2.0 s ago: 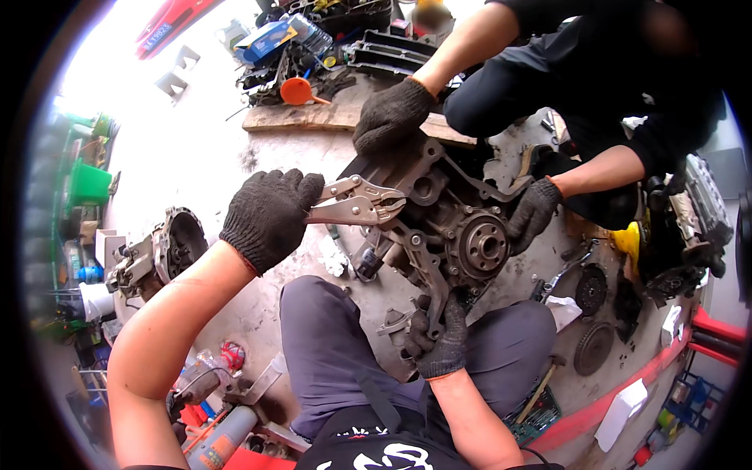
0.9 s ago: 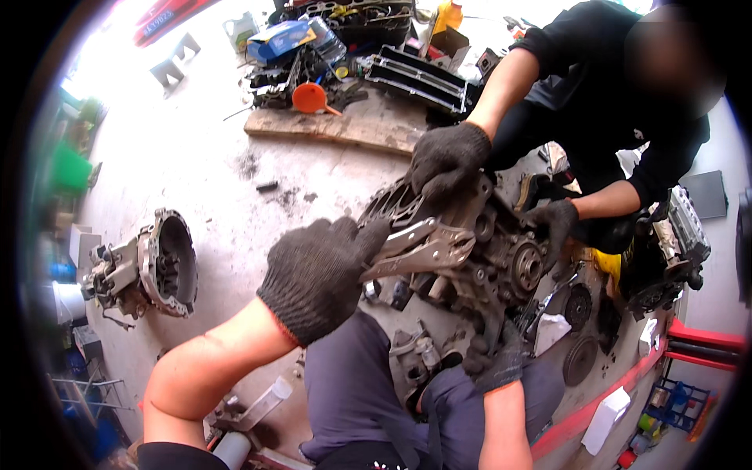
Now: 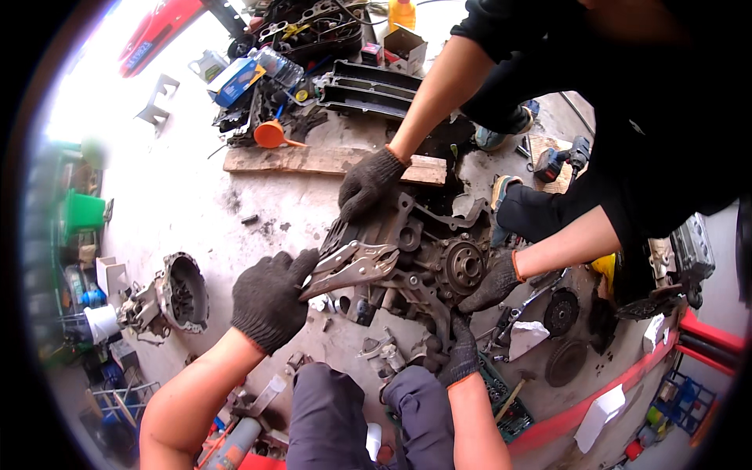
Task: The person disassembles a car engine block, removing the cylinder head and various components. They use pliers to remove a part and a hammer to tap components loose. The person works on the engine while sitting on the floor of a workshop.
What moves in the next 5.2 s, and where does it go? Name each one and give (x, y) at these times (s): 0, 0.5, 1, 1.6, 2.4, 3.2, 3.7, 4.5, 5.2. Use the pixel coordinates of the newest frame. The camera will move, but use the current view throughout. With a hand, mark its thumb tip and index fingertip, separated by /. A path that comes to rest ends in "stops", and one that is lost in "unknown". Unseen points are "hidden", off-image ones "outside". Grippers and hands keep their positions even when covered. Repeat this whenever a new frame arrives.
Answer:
silver locking pliers: (350, 266) (400, 174) (436, 141) (400, 134) hidden hidden hidden (402, 128) (410, 134)
dark metal engine block: (414, 261) (426, 224) (440, 206) (418, 206) (428, 173) (435, 121) (393, 117) (405, 116) (392, 126)
left hand: (303, 288)/(315, 258) (367, 189)/(370, 175) (406, 142)/(401, 145) (372, 121)/(370, 120) (408, 122)/(405, 123) (409, 127)/(404, 128) (410, 99)/(402, 107) (392, 112)/(395, 118) (391, 119)/(395, 127)
right hand: (457, 312)/(431, 322) (494, 252)/(479, 258) (499, 203)/(493, 211) (491, 154)/(487, 162) (477, 194)/(468, 199) (423, 122)/(414, 136) (413, 117)/(393, 132) (403, 124)/(395, 122) (408, 135)/(402, 134)

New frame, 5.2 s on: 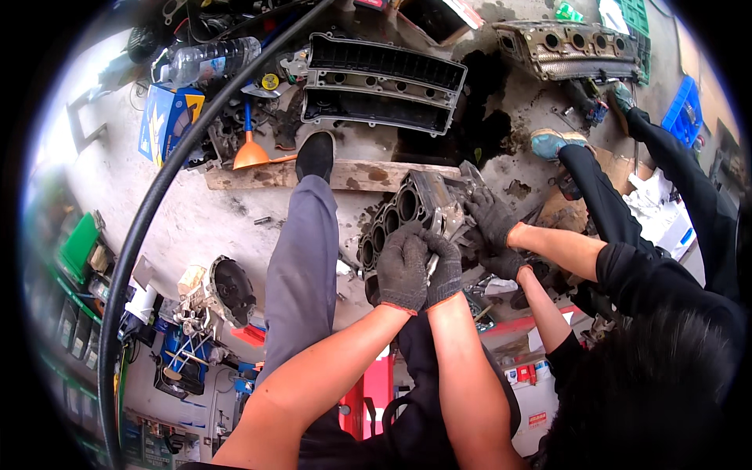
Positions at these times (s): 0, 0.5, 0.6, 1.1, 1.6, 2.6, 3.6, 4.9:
silver locking pliers: (432, 258) (450, 227) (450, 225) hidden hidden hidden hidden (423, 155)
dark metal engine block: (414, 221) (411, 225) (412, 225) (407, 212) (416, 194) (416, 217) (428, 223) (417, 227)
left hand: (414, 241)/(417, 230) (427, 242)/(434, 239) (422, 243)/(435, 242) (427, 212)/(418, 200) (410, 157)/(408, 150) (409, 193)/(404, 171) (411, 196)/(415, 169) (417, 169)/(429, 164)
right hand: (430, 237)/(423, 231) (440, 243)/(436, 242) (432, 239)/(455, 244) (430, 205)/(416, 198) (405, 152)/(397, 143) (413, 191)/(410, 186) (449, 270)/(446, 268) (451, 266)/(451, 266)

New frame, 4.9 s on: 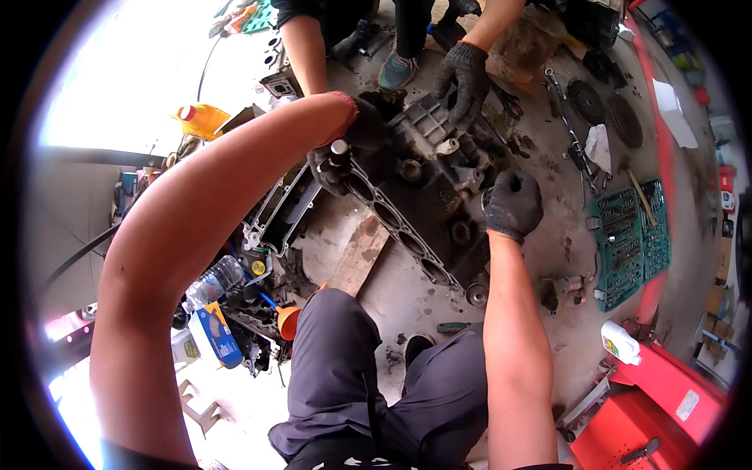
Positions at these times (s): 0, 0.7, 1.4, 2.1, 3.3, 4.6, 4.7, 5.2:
silver locking pliers: (340, 153) (349, 241) (408, 129) (418, 141) (357, 174) (265, 255) (273, 248) (300, 240)
dark metal engine block: (432, 194) (443, 196) (465, 202) (438, 202) (398, 203) (398, 215) stops
left hand: (349, 162)/(360, 155) (322, 283)/(328, 243) (400, 148)/(388, 133) (415, 180)/(392, 150) (357, 195)/(343, 172) (286, 268)/(291, 268) (291, 259)/(295, 260) (312, 246)/(325, 257)
right hand: (509, 174)/(514, 177) (519, 181)/(524, 184) (521, 181)/(523, 184) (508, 183)/(512, 184) (397, 223)/(401, 216) (399, 248)/(401, 233) (399, 248)/(401, 233) (408, 261)/(406, 243)

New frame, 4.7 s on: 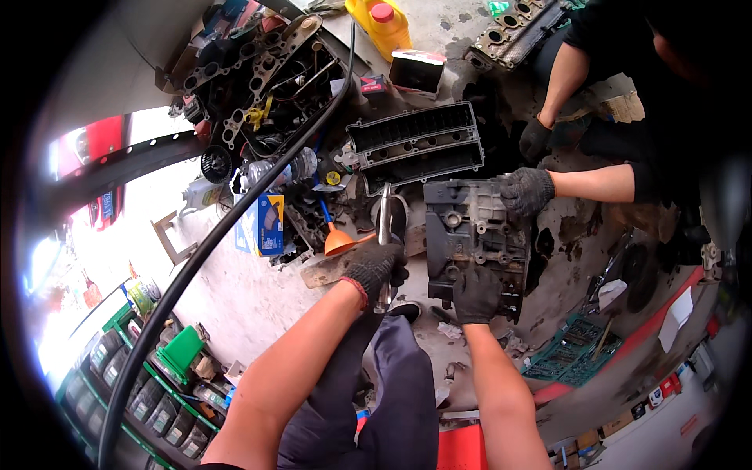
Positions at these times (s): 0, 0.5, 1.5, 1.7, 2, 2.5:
silver locking pliers: (384, 226) (406, 226) (418, 184) (435, 185) (421, 187) (432, 186)
dark metal engine block: (476, 243) (476, 240) (479, 219) stops
left hand: (399, 252)/(398, 248) (419, 250)/(418, 256) (409, 187)/(406, 193) (408, 199)/(417, 190) (396, 199)/(407, 192) (388, 206)/(398, 192)
right hand: (463, 275)/(471, 266) (463, 290)/(470, 276) (417, 175)/(404, 176) (416, 183)/(405, 183) (412, 184)/(402, 188) (405, 184)/(395, 182)

